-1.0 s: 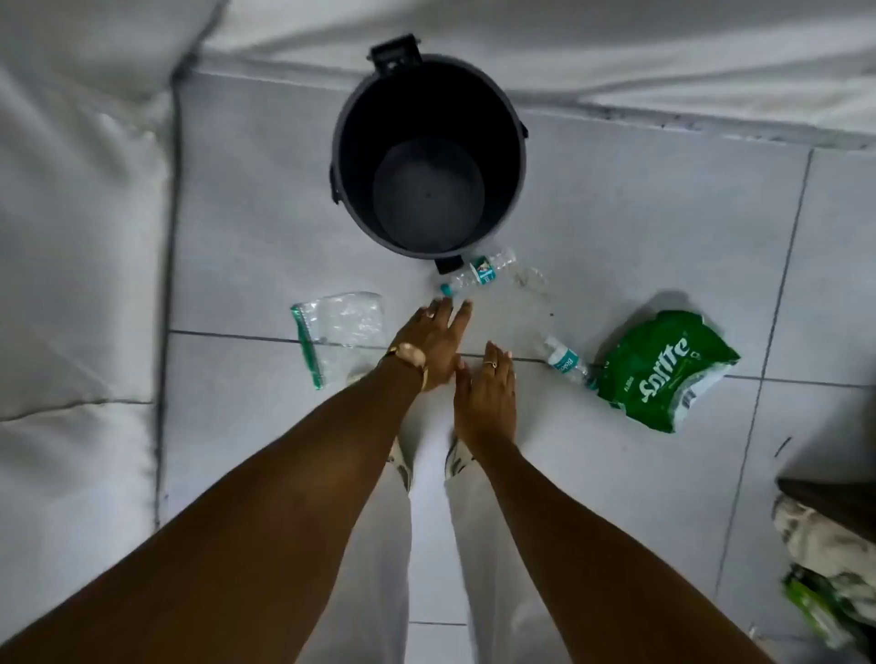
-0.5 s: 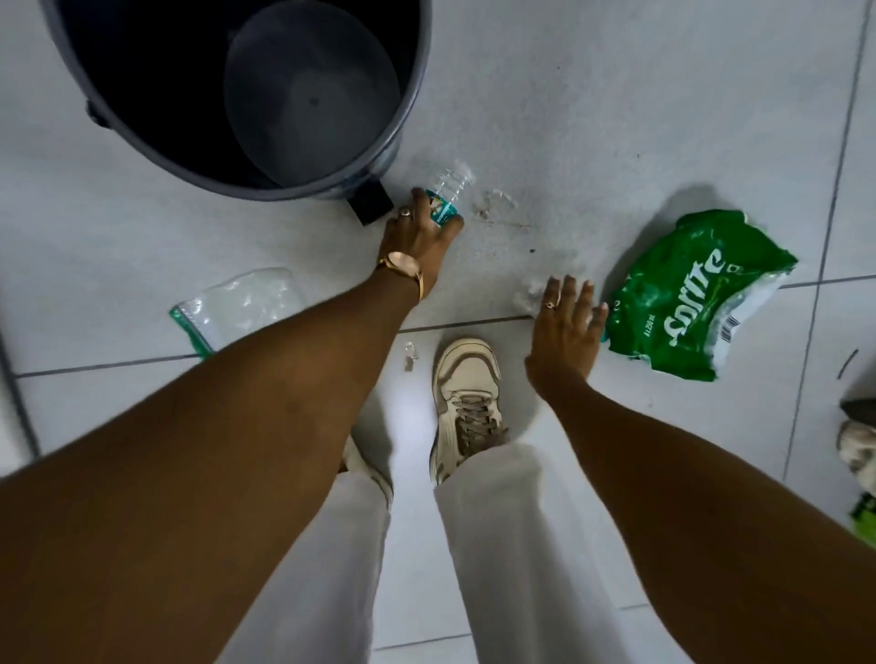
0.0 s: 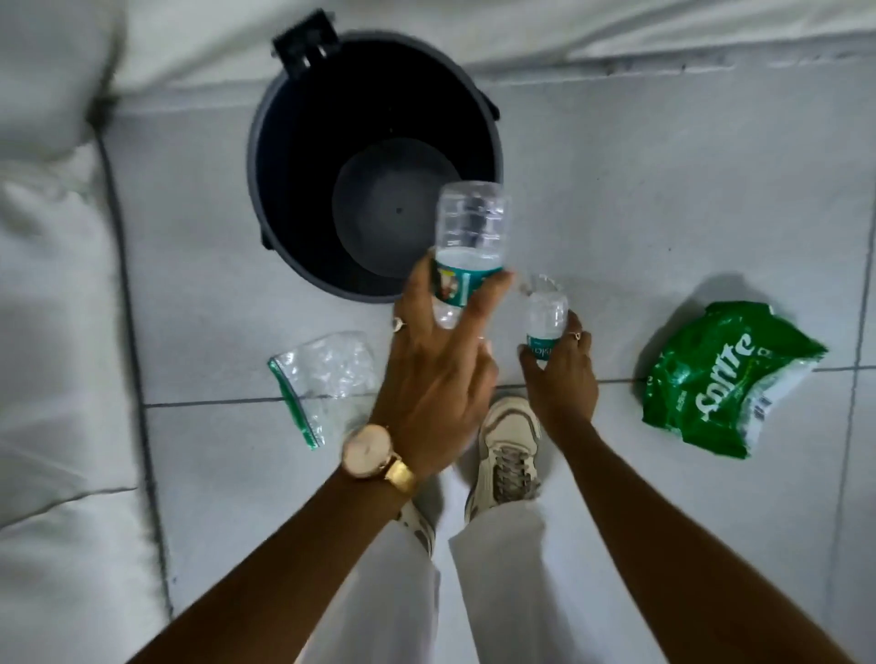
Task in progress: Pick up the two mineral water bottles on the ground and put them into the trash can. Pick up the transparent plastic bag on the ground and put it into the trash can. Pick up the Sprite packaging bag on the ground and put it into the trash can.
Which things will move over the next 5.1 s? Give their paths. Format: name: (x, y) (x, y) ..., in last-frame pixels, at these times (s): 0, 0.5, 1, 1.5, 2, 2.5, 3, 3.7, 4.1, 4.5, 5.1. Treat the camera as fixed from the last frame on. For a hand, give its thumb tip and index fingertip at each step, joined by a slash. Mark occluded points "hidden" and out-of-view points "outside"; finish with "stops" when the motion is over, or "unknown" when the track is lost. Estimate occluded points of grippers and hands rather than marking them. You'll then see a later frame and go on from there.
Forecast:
clear water bottle with teal label: (468, 257) (386, 220) (334, 186) stops
clear water bottle with teal label: (545, 322) (446, 220) (420, 179) (420, 179) (420, 179) (420, 179) hidden hidden hidden hidden hidden
transparent zip bag with green strip: (326, 385) (326, 385) (326, 385) (326, 385) (319, 364) (330, 350) (417, 238) (351, 171) (351, 171) (351, 171) hidden
green Sprite packaging bag: (730, 376) (730, 376) (730, 376) (730, 376) (730, 376) (730, 376) (730, 376) (730, 376) (715, 368) (673, 346) (472, 214)
left hand: (483, 342)/(496, 269) (386, 246)/(361, 164) (284, 366)/(239, 332) (345, 409)/(335, 408) (381, 400)/(362, 391) (365, 399)/(350, 380) (290, 272)/(313, 264) (502, 243)/(512, 150) (656, 376)/(642, 349) (630, 354)/(594, 345) (425, 298)/(391, 234)
right hand: (524, 345)/(569, 311) (395, 206)/(465, 157) (322, 241)/(345, 200) (361, 404)/(361, 403) (379, 379)/(396, 353) (353, 387)/(360, 385) (477, 279)/(415, 315) (685, 383)/(734, 401) (636, 397)/(684, 400) (619, 388)/(614, 377) (476, 338)/(533, 277)

